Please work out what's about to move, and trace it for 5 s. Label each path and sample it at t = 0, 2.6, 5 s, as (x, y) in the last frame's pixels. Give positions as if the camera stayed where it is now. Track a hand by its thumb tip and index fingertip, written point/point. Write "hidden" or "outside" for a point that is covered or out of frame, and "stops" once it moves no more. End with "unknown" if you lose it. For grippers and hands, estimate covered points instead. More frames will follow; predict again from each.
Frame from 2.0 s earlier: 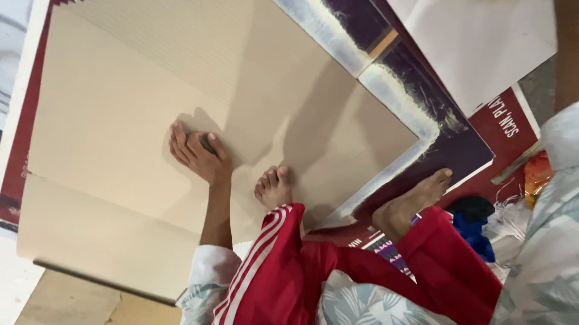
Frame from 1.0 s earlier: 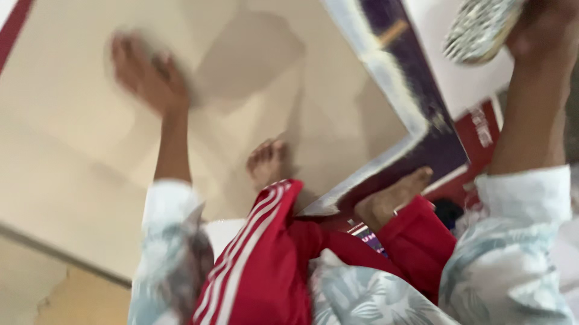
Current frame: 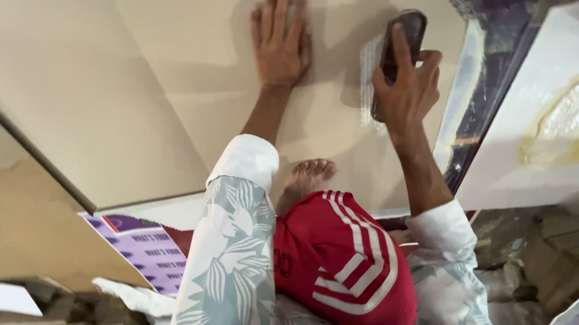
dark-backed scrub brush: (398, 63) (363, 29) (464, 73)
right hand: (375, 68)/(393, 25) (356, 9)/outside (446, 90)/(457, 69)

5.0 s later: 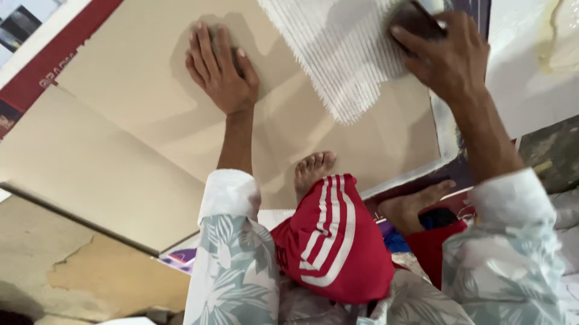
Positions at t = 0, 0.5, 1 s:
dark-backed scrub brush: (420, 27) (404, 19) (322, 42)
right hand: (409, 50)/(409, 28) (395, 31)/(398, 8) (323, 64)/(321, 35)

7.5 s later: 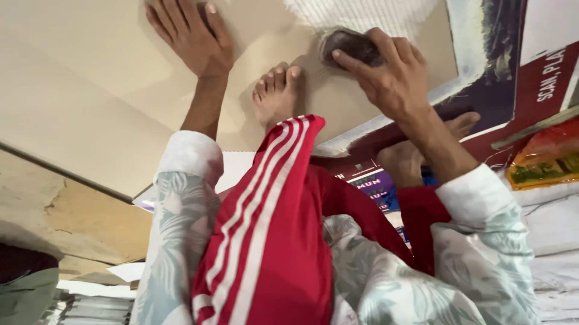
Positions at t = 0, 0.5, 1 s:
dark-backed scrub brush: (356, 51) (343, 41) (366, 50)
right hand: (376, 67)/(356, 58) (356, 67)/(331, 45) (365, 80)/(367, 53)

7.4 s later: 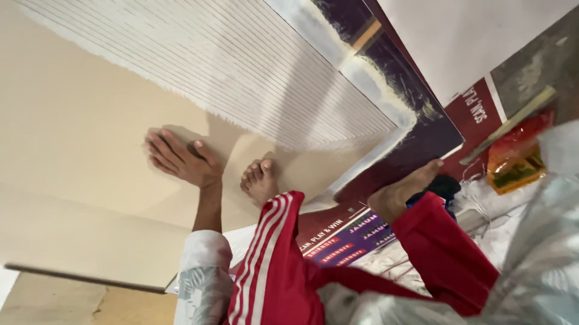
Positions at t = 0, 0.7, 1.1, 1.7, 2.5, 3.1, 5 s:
dark-backed scrub brush: hidden (396, 170) (297, 184) (318, 185) (266, 216) (280, 200) (318, 196)
left hand: (195, 141)/(163, 132) (208, 136)/(172, 126) (225, 161)/(218, 142) (223, 160)/(222, 140) unknown

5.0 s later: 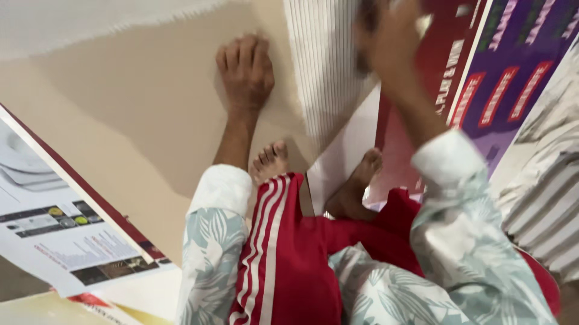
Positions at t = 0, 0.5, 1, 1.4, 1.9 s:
dark-backed scrub brush: (369, 32) (367, 19) (365, 6) outside (313, 25)
left hand: (260, 48)/(261, 36) (258, 54)/(261, 37) (256, 51)/(259, 37) (261, 60)/(262, 46) (262, 46)/(260, 29)

